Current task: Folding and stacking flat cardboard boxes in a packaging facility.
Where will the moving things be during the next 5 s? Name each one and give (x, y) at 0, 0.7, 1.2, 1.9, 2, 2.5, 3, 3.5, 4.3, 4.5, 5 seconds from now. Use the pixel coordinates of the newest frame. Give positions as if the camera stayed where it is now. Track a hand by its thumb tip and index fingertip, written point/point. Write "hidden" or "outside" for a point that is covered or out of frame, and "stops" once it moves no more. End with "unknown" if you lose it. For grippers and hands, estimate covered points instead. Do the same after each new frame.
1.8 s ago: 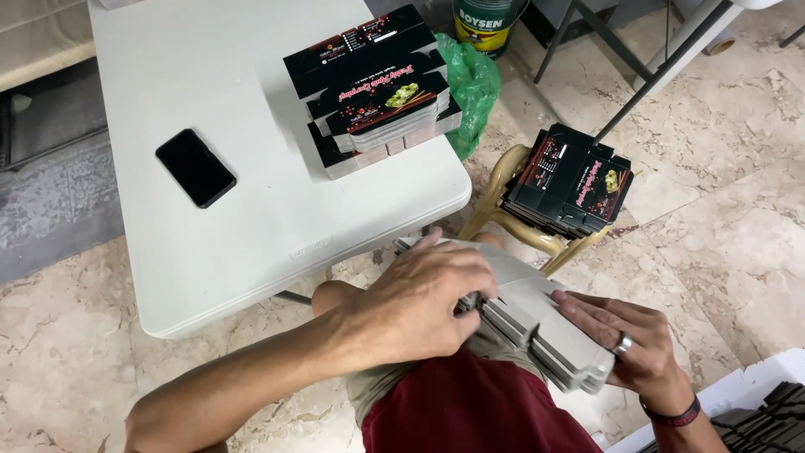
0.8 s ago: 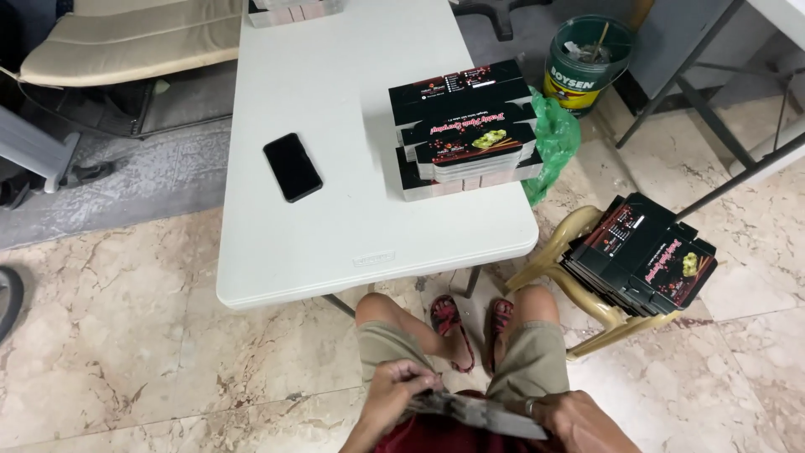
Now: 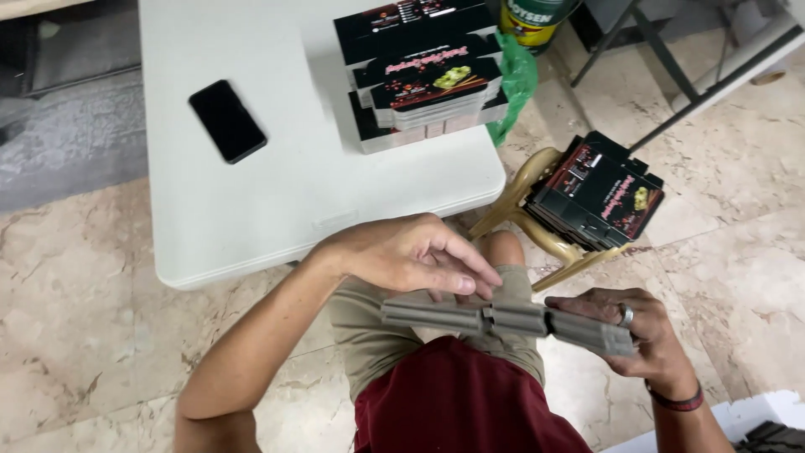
bundle of flat black printed boxes: (506, 323) (530, 303) (480, 319) (382, 160) (385, 154) (395, 151) (397, 148) (415, 131) (390, 147) (395, 151) (416, 200)
left hand: (472, 289)/(502, 285) (489, 271)/(491, 267) (311, 183)/(316, 193) (279, 70)/(241, 55) (274, 99)/(288, 74) (339, 172)/(295, 132) (340, 181)/(323, 152) (357, 155)/(339, 133) (341, 165)/(322, 143) (343, 167)/(321, 145) (209, 259)/(236, 181)
right hand: (590, 338)/(558, 305) (558, 336)/(579, 337) (522, 343)/(532, 336) (378, 160)/(396, 136) (378, 156)/(388, 124) (421, 141)/(457, 61) (428, 140)/(434, 105) (430, 103)/(472, 92) (404, 117)/(412, 73) (363, 149)/(374, 97) (417, 190)/(473, 173)

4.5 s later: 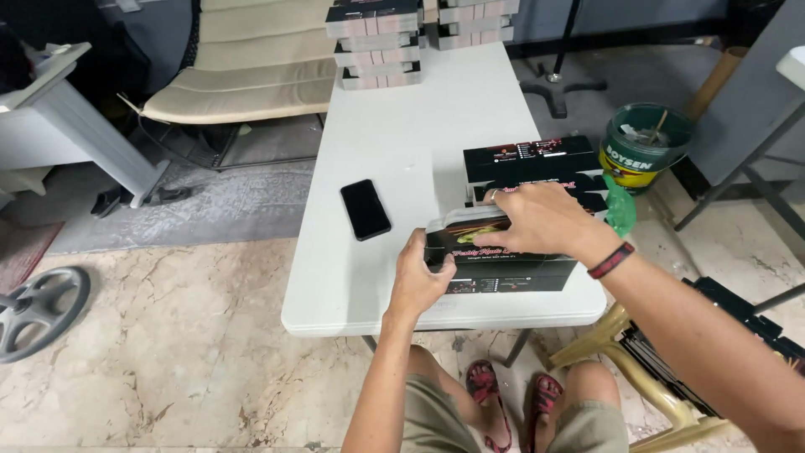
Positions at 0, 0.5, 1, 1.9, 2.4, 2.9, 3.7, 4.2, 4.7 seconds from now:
bundle of flat black printed boxes: (501, 254) (520, 296) (548, 405) outside outside outside outside outside outside
left hand: (451, 260)/(437, 239) (340, 307)/(367, 253) (519, 399)/(495, 430) (441, 436)/(428, 413) (455, 390)/(449, 364) (438, 369)/(434, 401) (408, 379)/(407, 423) stops
right hand: (478, 247)/(493, 210) (523, 287)/(577, 284) (576, 392)/(587, 424) (504, 398)/(521, 398) (471, 422)/(501, 415) (478, 434)/(501, 422) outside outside/(517, 415) outside/(516, 443)

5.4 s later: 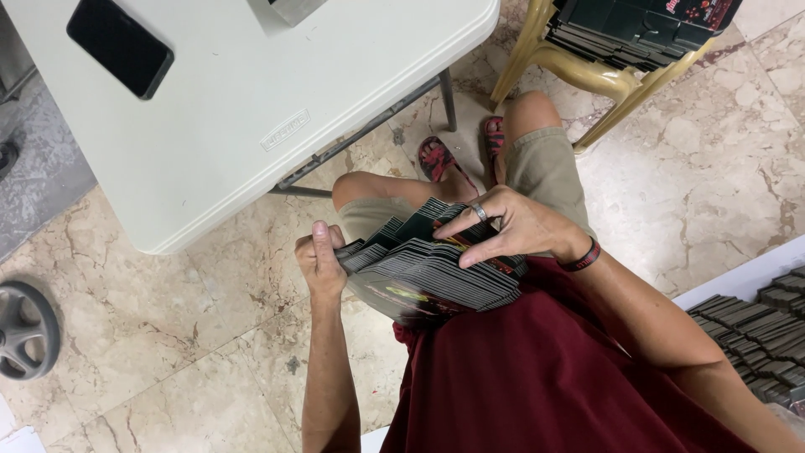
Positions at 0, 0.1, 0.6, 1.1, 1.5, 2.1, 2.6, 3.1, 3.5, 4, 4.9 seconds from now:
bundle of flat black printed boxes: (428, 266) (428, 265) (428, 265) (424, 270) (421, 266) (415, 271) (415, 272) (412, 269) stops
right hand: (460, 267)/(435, 237) (463, 264)/(438, 236) (463, 252)/(438, 226) (462, 242)/(438, 216) (452, 269)/(426, 230) (445, 255)/(419, 238) (438, 255)/(416, 229) (437, 282)/(416, 244) (430, 253)/(409, 249) (432, 279)/(412, 248) (428, 282)/(408, 250)

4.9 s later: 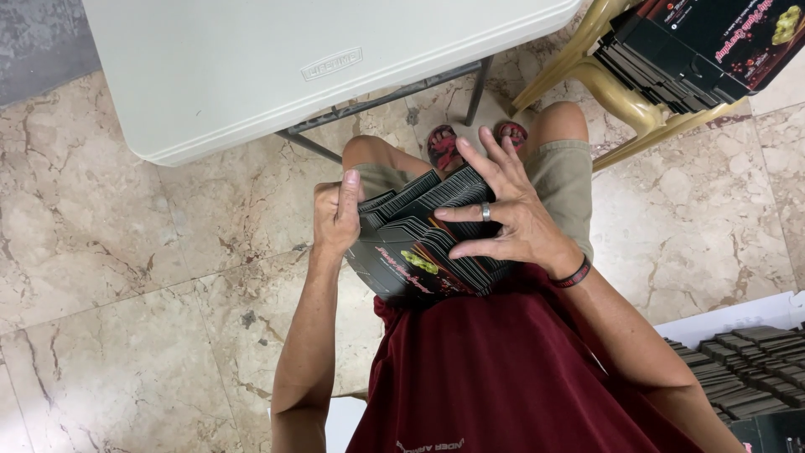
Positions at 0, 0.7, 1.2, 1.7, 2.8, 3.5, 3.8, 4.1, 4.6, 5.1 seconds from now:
bundle of flat black printed boxes: (425, 239) (420, 255) (425, 256) outside outside outside outside outside outside outside
left hand: (348, 175)/(361, 213) (365, 176)/(373, 190) (367, 256)/(367, 213) (294, 16)/outside outside outside outside outside (669, 58)/(673, 36) (651, 51)/(639, 26)
right hand: (446, 256)/(436, 219) (487, 212)/(497, 145) (549, 241)/(483, 206) outside outside outside outside outside (755, 39)/(760, 45) (754, 48)/(765, 73)

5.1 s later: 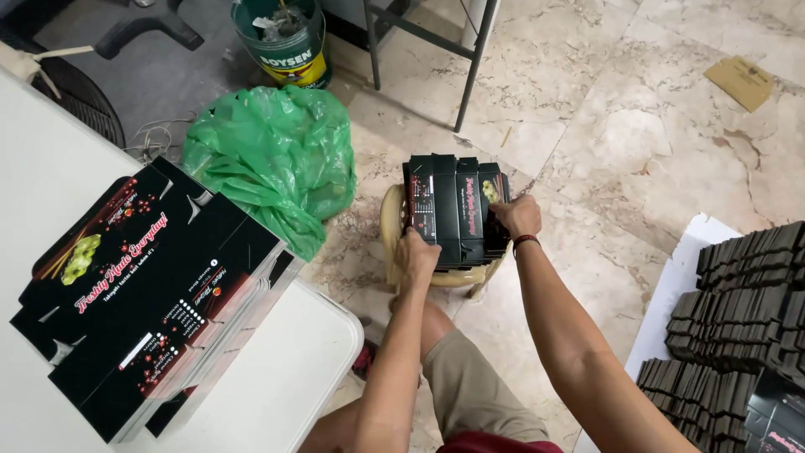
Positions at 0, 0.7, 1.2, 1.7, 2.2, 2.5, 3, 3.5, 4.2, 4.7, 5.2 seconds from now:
bundle of flat black printed boxes: (455, 208) (457, 201) (460, 210) (451, 214) (455, 208) (469, 218) (469, 231) (478, 243) (452, 431) outside outside
left hand: (432, 248)/(414, 235) (440, 244)/(408, 225) (409, 218)/(396, 225) (428, 243)/(396, 220) (434, 240)/(401, 229) (424, 228)/(371, 193) (431, 238)/(406, 203) (432, 255)/(415, 220) (422, 450)/outside outside outside
right hand: (486, 209)/(506, 212) (472, 191)/(479, 193) (486, 200)/(491, 193) (482, 219)/(498, 206) (465, 198)/(481, 197) (479, 225)/(489, 212) (504, 238)/(499, 189) (473, 244)/(498, 239) (492, 367)/(489, 370) (421, 452)/(440, 396) outside

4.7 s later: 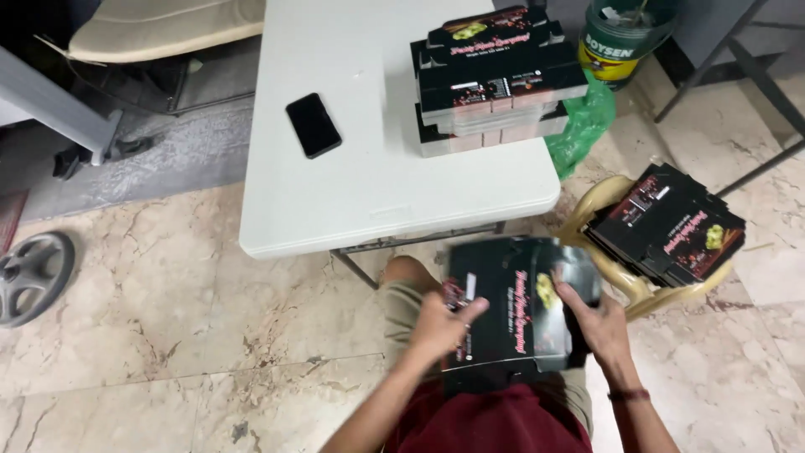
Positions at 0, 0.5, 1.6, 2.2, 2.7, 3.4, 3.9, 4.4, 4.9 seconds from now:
bundle of flat black printed boxes: (516, 310) (450, 336) (458, 350) (456, 356) (457, 347) (455, 346) (452, 349) (454, 347) (457, 343)
left hand: (484, 302)/(461, 310) (415, 325)/(408, 296) (398, 273)/(393, 307) (388, 276)/(390, 311) stops
right hand: (551, 278)/(574, 282) (470, 273)/(483, 286) (435, 322)/(451, 297) (504, 365)/(489, 350) (504, 330)/(496, 298) (499, 351)/(489, 322) (499, 353)/(490, 325) (500, 349)/(492, 320) (503, 332)/(482, 315)

